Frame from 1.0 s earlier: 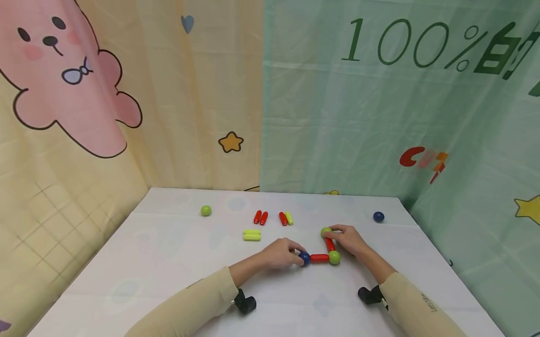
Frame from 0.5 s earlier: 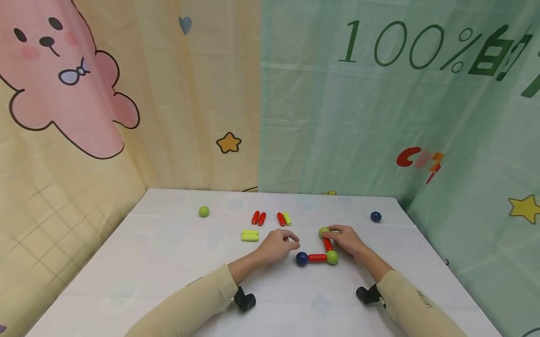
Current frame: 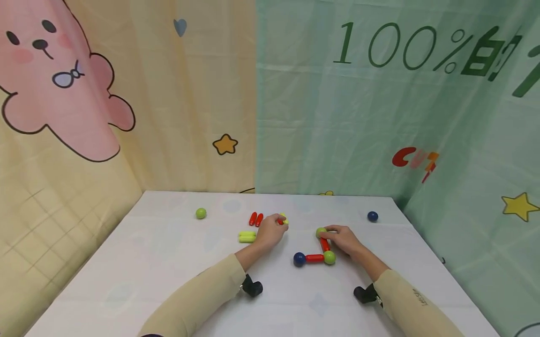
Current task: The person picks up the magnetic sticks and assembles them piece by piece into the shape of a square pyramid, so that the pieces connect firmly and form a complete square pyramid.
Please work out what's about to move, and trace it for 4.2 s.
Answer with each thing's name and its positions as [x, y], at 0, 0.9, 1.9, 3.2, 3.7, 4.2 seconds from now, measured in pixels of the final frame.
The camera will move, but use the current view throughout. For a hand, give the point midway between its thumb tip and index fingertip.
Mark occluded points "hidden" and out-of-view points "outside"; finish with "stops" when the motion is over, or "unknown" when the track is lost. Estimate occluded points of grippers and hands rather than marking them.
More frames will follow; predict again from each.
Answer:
yellow-green magnetic stick: [284, 219] [284, 217] [298, 228] [309, 233] stops
left hand: [285, 223] [284, 220] [295, 231] [305, 232] [288, 227] [268, 224]

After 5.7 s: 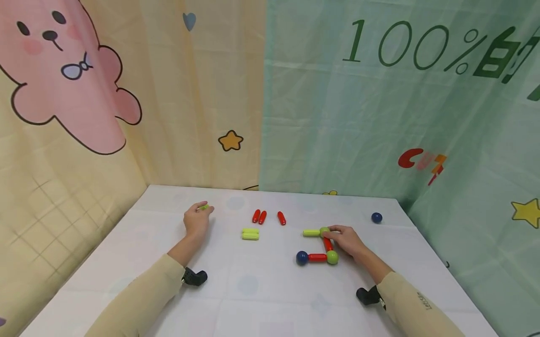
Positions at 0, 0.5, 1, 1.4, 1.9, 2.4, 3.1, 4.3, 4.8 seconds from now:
green magnetic ball: [203, 208] [204, 208] [206, 209] [209, 209] [215, 208] [232, 210] [257, 214] [293, 229] [297, 232]
left hand: [206, 205] [201, 207] [200, 210] [205, 211] [211, 209] [228, 210] [254, 216] [290, 231] [296, 234]

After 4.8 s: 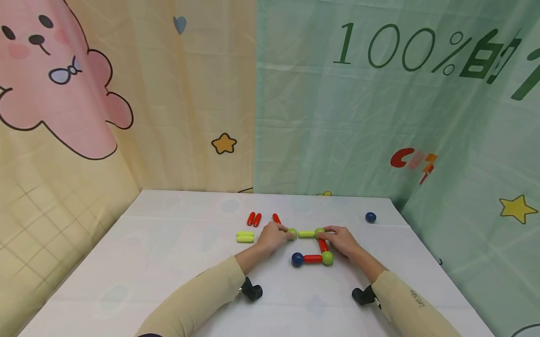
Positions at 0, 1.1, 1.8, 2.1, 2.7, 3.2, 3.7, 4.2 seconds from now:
red magnetic stick: [276, 219] [276, 218] [278, 218] [280, 218] [282, 221] [285, 225] [286, 230] [285, 240]
left hand: [291, 236] [275, 219] [276, 223] [277, 224] [277, 227] [281, 232] [282, 237] [281, 246]

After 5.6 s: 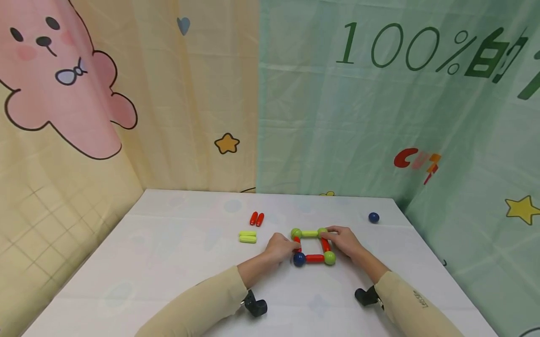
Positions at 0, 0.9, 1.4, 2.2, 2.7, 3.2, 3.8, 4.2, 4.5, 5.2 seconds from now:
yellow-green magnetic stick: [248, 240] [248, 240] [248, 240] [248, 240] [249, 239] [250, 240] [252, 242] [258, 238] [266, 238] [290, 241]
left hand: [294, 250] [293, 251] [280, 245] [254, 239] [247, 241] [246, 242] [248, 244] [255, 241] [262, 242] [287, 247]

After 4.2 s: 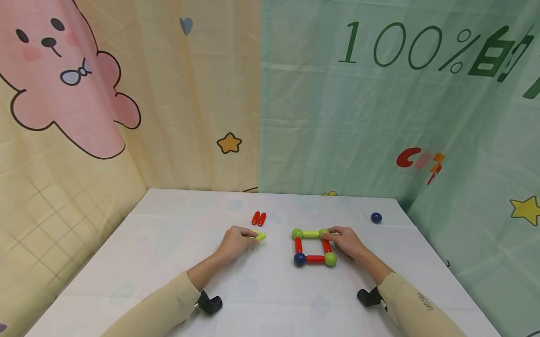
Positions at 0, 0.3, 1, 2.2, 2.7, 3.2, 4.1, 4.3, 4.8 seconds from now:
blue magnetic ball: [300, 259] [300, 259] [300, 259] [300, 259] [295, 256] [288, 243] [294, 233] stops
red magnetic stick: [315, 259] [315, 259] [315, 259] [315, 259] [309, 258] [298, 251] [295, 244] stops
green magnetic ball: [330, 259] [330, 259] [330, 259] [330, 259] [325, 261] [310, 262] [296, 257] stops
red magnetic stick: [327, 246] [327, 246] [327, 246] [327, 246] [325, 247] [320, 251] [312, 257] stops
green magnetic ball: [324, 234] [324, 234] [324, 234] [324, 234] [326, 235] [328, 243] [327, 258] stops
yellow-green magnetic stick: [310, 234] [310, 234] [310, 234] [310, 234] [312, 234] [316, 235] [322, 243] stops
green magnetic ball: [297, 234] [297, 234] [297, 234] [297, 234] [299, 232] [305, 227] [318, 233] stops
red magnetic stick: [299, 245] [299, 245] [299, 245] [299, 245] [298, 239] [298, 234] [306, 233] stops
yellow-green magnetic stick: [260, 238] [268, 238] [292, 241] [301, 247] [297, 244] [290, 232] [295, 224] stops
left hand: [256, 241] [264, 242] [289, 246] [300, 251] [295, 254] [286, 239] [290, 230] stops
right hand: [323, 235] [323, 235] [323, 235] [321, 232] [323, 236] [327, 245] [326, 251] [323, 235] [317, 232]

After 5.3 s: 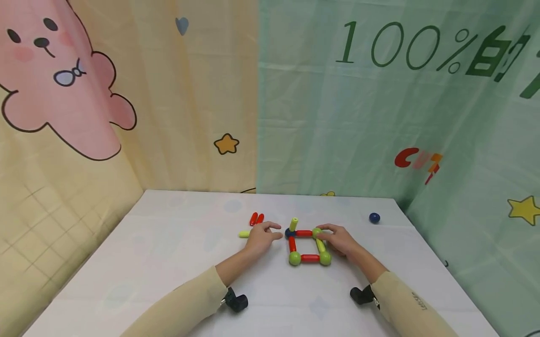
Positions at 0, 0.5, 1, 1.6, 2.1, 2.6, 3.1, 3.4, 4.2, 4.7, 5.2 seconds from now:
yellow-green magnetic stick: [245, 234] [248, 234] [251, 235] [250, 233] [249, 233] [251, 230] [257, 232] [264, 236] [285, 242] [297, 245] [296, 245]
left hand: [280, 232] [261, 232] [250, 232] [248, 235] [249, 236] [249, 233] [257, 233] [263, 236] [284, 242] [295, 244] [296, 256]

